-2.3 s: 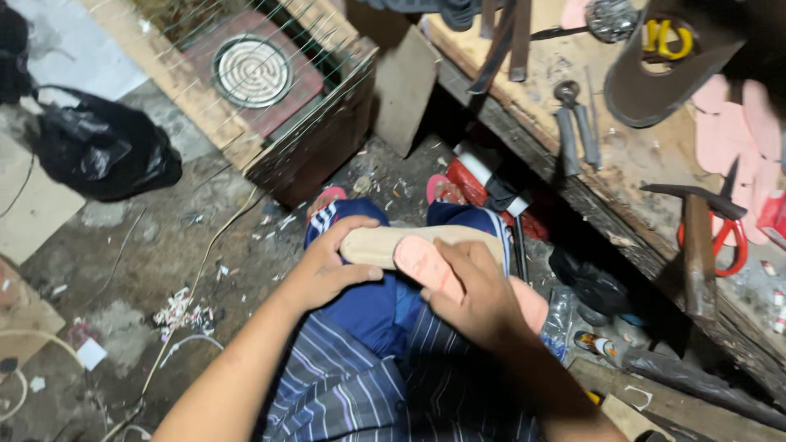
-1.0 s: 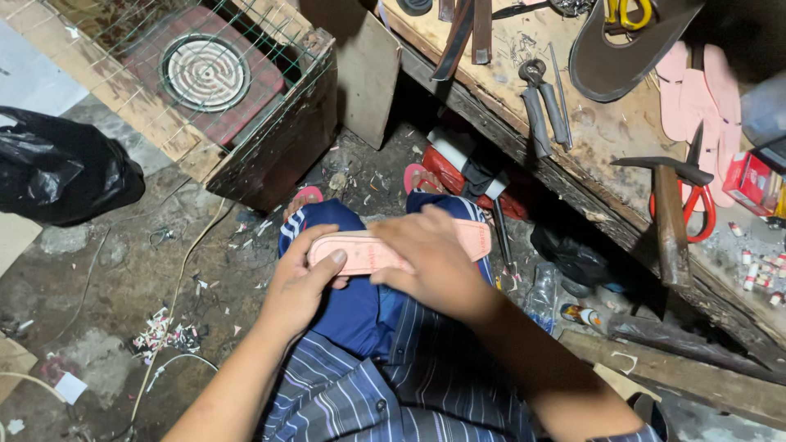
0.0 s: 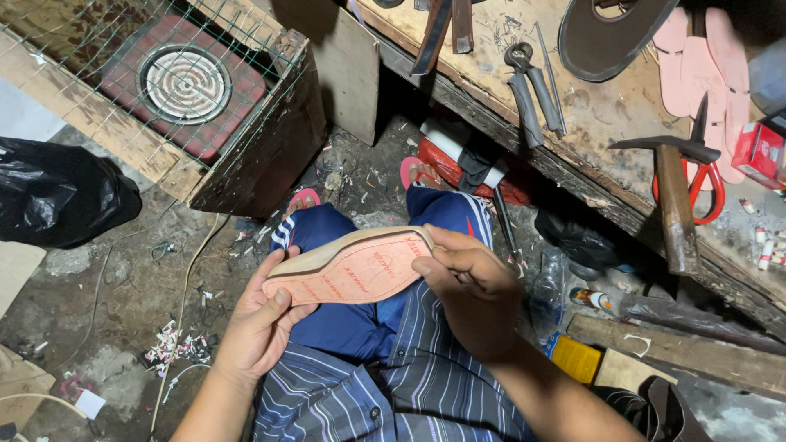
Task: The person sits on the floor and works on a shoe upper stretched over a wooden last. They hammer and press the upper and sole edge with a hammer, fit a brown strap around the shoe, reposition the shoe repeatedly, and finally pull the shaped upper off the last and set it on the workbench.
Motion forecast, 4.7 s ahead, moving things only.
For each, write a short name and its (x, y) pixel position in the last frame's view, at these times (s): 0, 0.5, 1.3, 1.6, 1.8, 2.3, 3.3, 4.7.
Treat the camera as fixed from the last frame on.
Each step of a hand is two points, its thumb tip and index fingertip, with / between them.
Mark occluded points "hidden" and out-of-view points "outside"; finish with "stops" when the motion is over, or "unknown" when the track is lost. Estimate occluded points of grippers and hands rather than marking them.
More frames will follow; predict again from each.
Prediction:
wooden shoe last: (349, 243) (352, 243) (385, 244) (380, 252) (375, 255) (368, 245) (386, 241) (385, 239)
pink insole with brown underside: (351, 273) (353, 272) (393, 245) (395, 243) (394, 248) (390, 258) (395, 260) (397, 257)
gray-handled pincers: (531, 93) (531, 93) (531, 93) (531, 93) (531, 93) (531, 93) (561, 73) (568, 83)
left hand: (285, 290)/(286, 252) (286, 287)/(291, 254) (339, 248)/(336, 227) (346, 276)/(337, 226) (348, 282)/(339, 231) (350, 292)/(343, 243) (348, 294)/(341, 245) (360, 292)/(351, 240)
right hand: (424, 270)/(431, 262) (431, 257)/(437, 248) (375, 279)/(371, 227) (384, 274)/(379, 229) (377, 282)/(372, 233) (380, 294)/(376, 242) (527, 84)/(533, 69) (422, 197)/(413, 184)

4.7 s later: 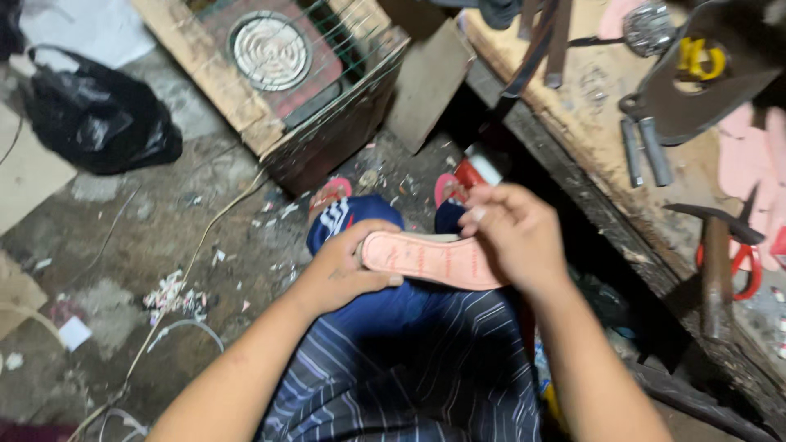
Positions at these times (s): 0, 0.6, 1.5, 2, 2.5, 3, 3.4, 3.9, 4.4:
wooden shoe last: (432, 241) (461, 239) (456, 238) (449, 240) (435, 240) (439, 239) (438, 256) (448, 253) (447, 235)
pink insole with brown underside: (440, 260) (473, 259) (468, 257) (459, 258) (439, 257) (446, 254) (447, 251) (451, 250) (452, 246)
wooden-handled hammer: (716, 258) (716, 258) (716, 258) (716, 258) (716, 258) (728, 260) (611, 266) (415, 261) (426, 264)
left hand: (396, 285)/(399, 234) (399, 282)/(403, 235) (395, 277)/(405, 231) (398, 280)/(403, 237) (387, 282)/(392, 233) (397, 276)/(400, 227) (396, 274)/(398, 226) (395, 270)/(398, 224) (399, 268)/(402, 221)
right hand: (478, 210)/(471, 196) (390, 255)/(394, 239) (372, 257)/(375, 245) (373, 262)/(372, 257) (532, 237)/(556, 213) (686, 285)/(749, 278) (571, 299)/(576, 276) (431, 306)/(437, 277) (412, 280)/(436, 261)

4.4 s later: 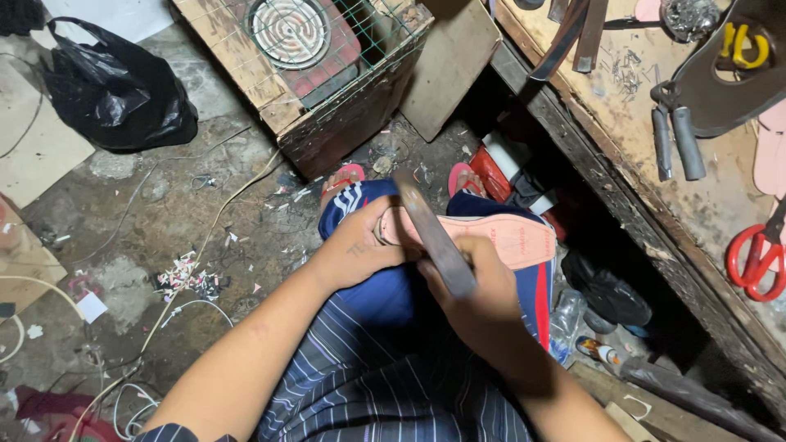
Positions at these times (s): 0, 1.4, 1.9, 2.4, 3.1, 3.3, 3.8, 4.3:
wooden shoe last: (464, 223) (440, 247) (458, 241) (450, 227) (476, 238) (472, 254) (448, 284) (402, 291)
pink insole with brown underside: (469, 236) (466, 238) (468, 234) (454, 243) (468, 147) (449, 179) (424, 213) (415, 212)
wooden-handled hammer: (445, 252) (466, 252) (479, 276) (694, 235) (780, 270) stops
left hand: (414, 256)/(418, 208) (411, 254)/(415, 209) (412, 255)/(415, 211) (394, 262)/(392, 219) (489, 267)/(510, 235) (474, 269)/(502, 201) (452, 265)/(475, 210) (423, 260)/(453, 223)
right hand: (427, 268)/(452, 250) (452, 292)/(465, 262) (448, 293)/(456, 291) (657, 277)/(706, 259) (472, 379)/(529, 262) (454, 349)/(496, 276) (445, 353)/(491, 292) (442, 293)/(465, 225)

